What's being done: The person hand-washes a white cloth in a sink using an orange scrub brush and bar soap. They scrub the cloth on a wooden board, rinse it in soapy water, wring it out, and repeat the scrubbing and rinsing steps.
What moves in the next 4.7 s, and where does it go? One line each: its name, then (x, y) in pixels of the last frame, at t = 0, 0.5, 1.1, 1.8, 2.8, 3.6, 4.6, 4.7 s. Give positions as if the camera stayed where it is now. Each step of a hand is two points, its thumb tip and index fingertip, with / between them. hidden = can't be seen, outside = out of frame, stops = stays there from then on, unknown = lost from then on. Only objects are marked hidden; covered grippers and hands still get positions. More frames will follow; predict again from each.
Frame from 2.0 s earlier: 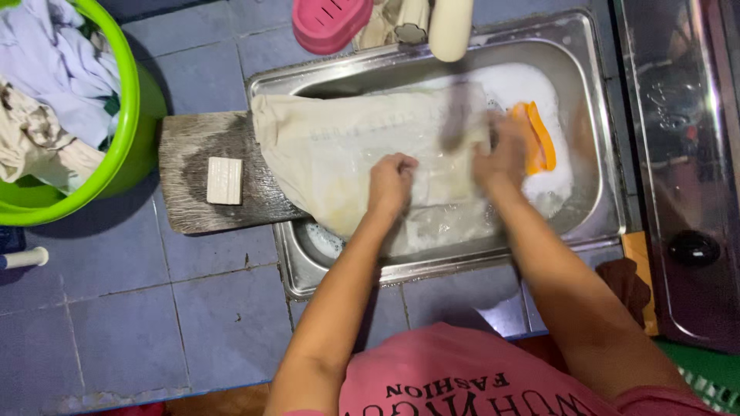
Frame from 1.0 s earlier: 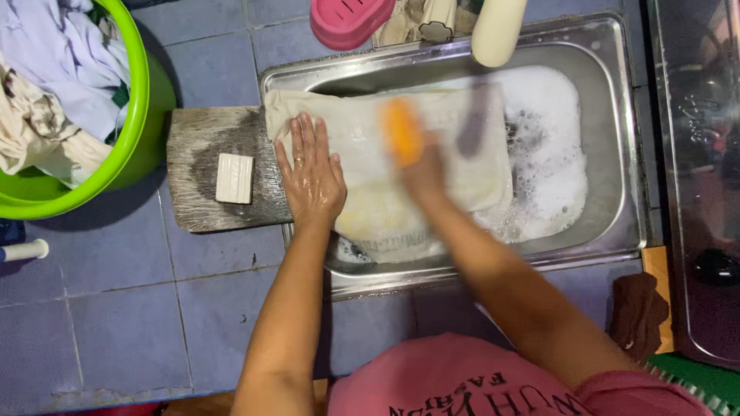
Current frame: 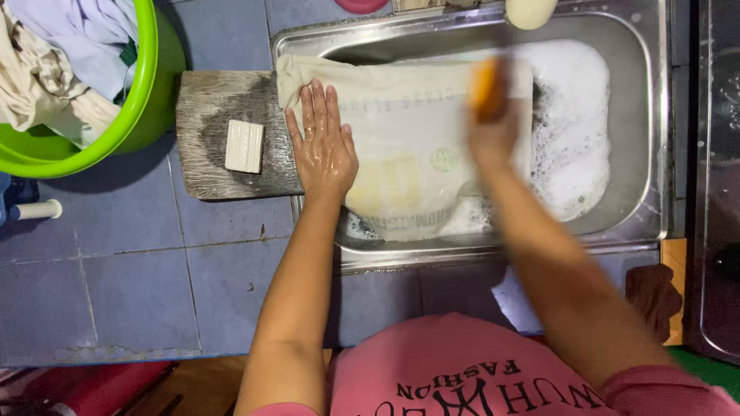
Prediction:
white printed cloth: (405, 141) (408, 143) (403, 146) (412, 143) (410, 145) (415, 147) (412, 140) (414, 128)
orange scrub brush: (487, 90) (521, 124) (478, 135) (374, 127) (455, 106) (521, 161) (568, 88) (568, 61)
left hand: (345, 127)/(328, 85) (344, 129)/(328, 89) (343, 128)/(329, 87) (345, 126)/(330, 84) (349, 128)/(331, 87) (324, 187)/(313, 179) (344, 136)/(344, 126) (329, 101)/(326, 78)
right hand: (464, 105)/(502, 88) (490, 143)/(532, 116) (456, 156)/(490, 126) (383, 148)/(396, 116) (438, 117)/(470, 88) (496, 171)/(542, 158) (537, 114)/(581, 86) (539, 93)/(581, 61)

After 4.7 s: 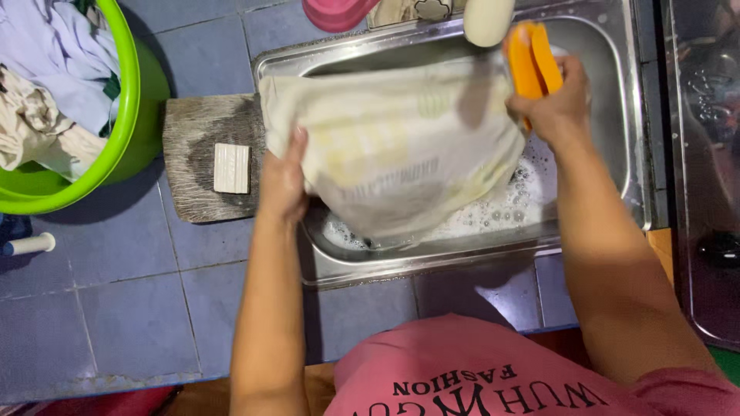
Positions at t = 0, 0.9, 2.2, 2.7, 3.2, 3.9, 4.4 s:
orange scrub brush: (533, 69) (545, 152) (545, 152) (545, 152) (545, 152) (405, 128) (431, 101)
left hand: (303, 127)/(300, 104) (367, 213)/(355, 218) (343, 210)/(340, 203) (360, 217)/(354, 216) (438, 205)/(442, 200) (328, 153)/(315, 114) (324, 151)/(310, 112)
right hand: (511, 100)/(549, 67) (486, 178)/(509, 144) (424, 213)/(416, 198) (476, 210)/(487, 210) (458, 186)/(446, 192) (395, 159)/(411, 106) (418, 116)/(444, 79)

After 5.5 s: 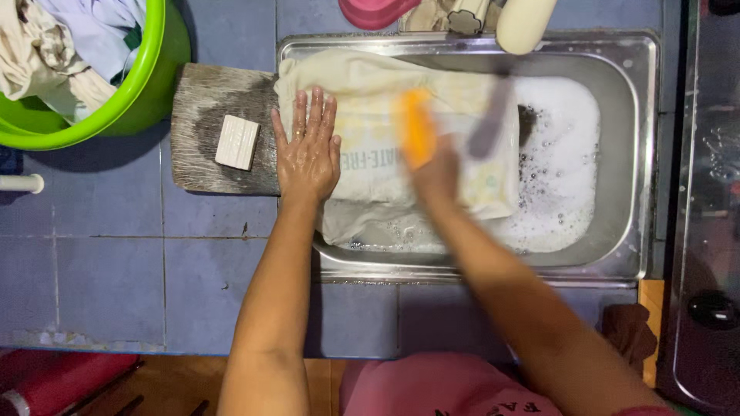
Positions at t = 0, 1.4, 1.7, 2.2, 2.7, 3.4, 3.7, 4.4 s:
orange scrub brush: (417, 127) (405, 149) (530, 139) (511, 120) (467, 97) (536, 97) (395, 156) (509, 154)
left hand: (336, 138)/(332, 97) (348, 137)/(334, 93) (346, 135)/(334, 92) (345, 134)/(335, 91) (343, 132)/(334, 89) (346, 133)/(336, 90) (345, 132)/(337, 90) (308, 151)/(292, 147)
right hand: (403, 154)/(427, 113) (396, 179)/(418, 133) (506, 159)/(541, 120) (496, 129)/(518, 107) (453, 123)/(488, 79) (517, 109)/(556, 78) (392, 182)/(407, 144) (496, 161)/(510, 156)

